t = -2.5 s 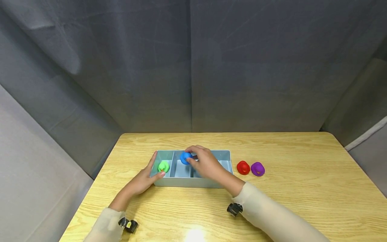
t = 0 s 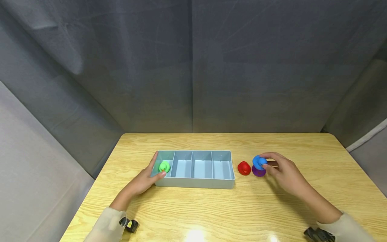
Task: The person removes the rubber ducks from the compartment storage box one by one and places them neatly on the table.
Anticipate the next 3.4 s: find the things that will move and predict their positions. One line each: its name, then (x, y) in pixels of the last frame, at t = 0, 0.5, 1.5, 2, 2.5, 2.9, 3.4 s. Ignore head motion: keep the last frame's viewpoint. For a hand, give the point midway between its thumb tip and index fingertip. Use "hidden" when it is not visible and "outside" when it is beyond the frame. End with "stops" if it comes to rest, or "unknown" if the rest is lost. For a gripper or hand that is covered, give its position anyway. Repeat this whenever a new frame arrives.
blue rubber duck: (259, 163) (271, 165) (272, 169) (273, 170) (272, 171) (272, 171) hidden
right hand: (265, 160) (275, 162) (277, 168) (277, 165) (274, 161) (264, 159) (249, 158)

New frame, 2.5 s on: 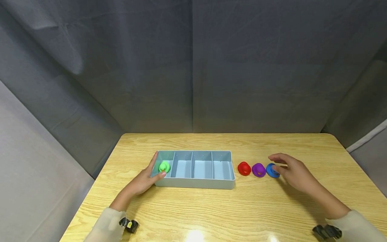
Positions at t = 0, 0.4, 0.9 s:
right hand: (274, 161) (264, 159) (249, 159)

